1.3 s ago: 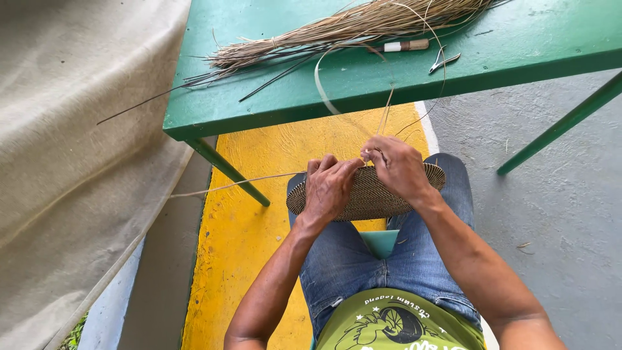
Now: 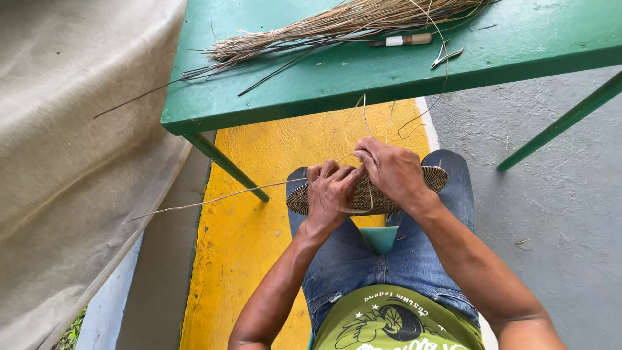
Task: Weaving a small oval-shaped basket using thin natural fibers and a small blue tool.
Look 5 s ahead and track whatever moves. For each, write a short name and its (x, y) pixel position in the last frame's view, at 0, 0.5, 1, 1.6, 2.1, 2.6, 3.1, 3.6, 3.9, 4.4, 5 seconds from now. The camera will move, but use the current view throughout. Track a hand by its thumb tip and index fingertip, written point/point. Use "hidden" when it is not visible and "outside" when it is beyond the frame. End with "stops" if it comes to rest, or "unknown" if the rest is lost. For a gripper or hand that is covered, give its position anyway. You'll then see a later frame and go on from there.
thin pale weaving fiber strand: (370, 194) (355, 196) (388, 208) (395, 207) (374, 202) (363, 172) (384, 120) (357, 133) (359, 132) (379, 134) (351, 176)
left hand: (354, 180)/(366, 169) (356, 184)/(356, 176) (356, 189)/(362, 178) (352, 189)/(363, 177) (357, 186)/(357, 178) (357, 180)/(358, 173) (363, 170)/(362, 167) (361, 169)/(372, 159) (361, 168)/(370, 156) stops
right hand: (357, 155)/(358, 148) (369, 161)/(365, 151) (370, 167)/(368, 160) (370, 167)/(367, 162) (368, 173)/(369, 173) (379, 164)/(376, 154) (375, 166)/(379, 161) (374, 153)/(376, 146) (374, 179)/(370, 173) (363, 187)/(359, 180) (364, 199)/(355, 189)

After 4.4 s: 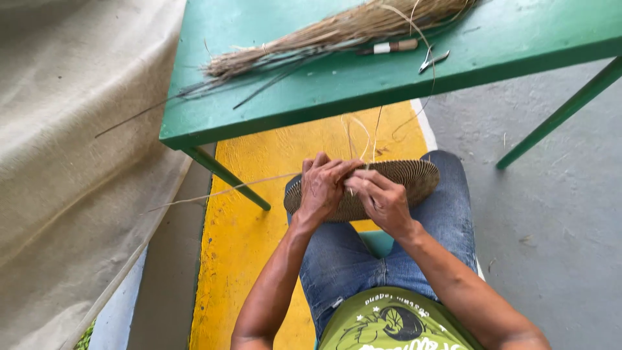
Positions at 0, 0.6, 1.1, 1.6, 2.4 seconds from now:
thin pale weaving fiber strand: (365, 136) (341, 179) (342, 174) (340, 209) (344, 102)
right hand: (353, 189)/(349, 182) (355, 201)/(345, 192) (341, 235)/(335, 230) (371, 206)/(365, 191) (357, 151)/(360, 144)

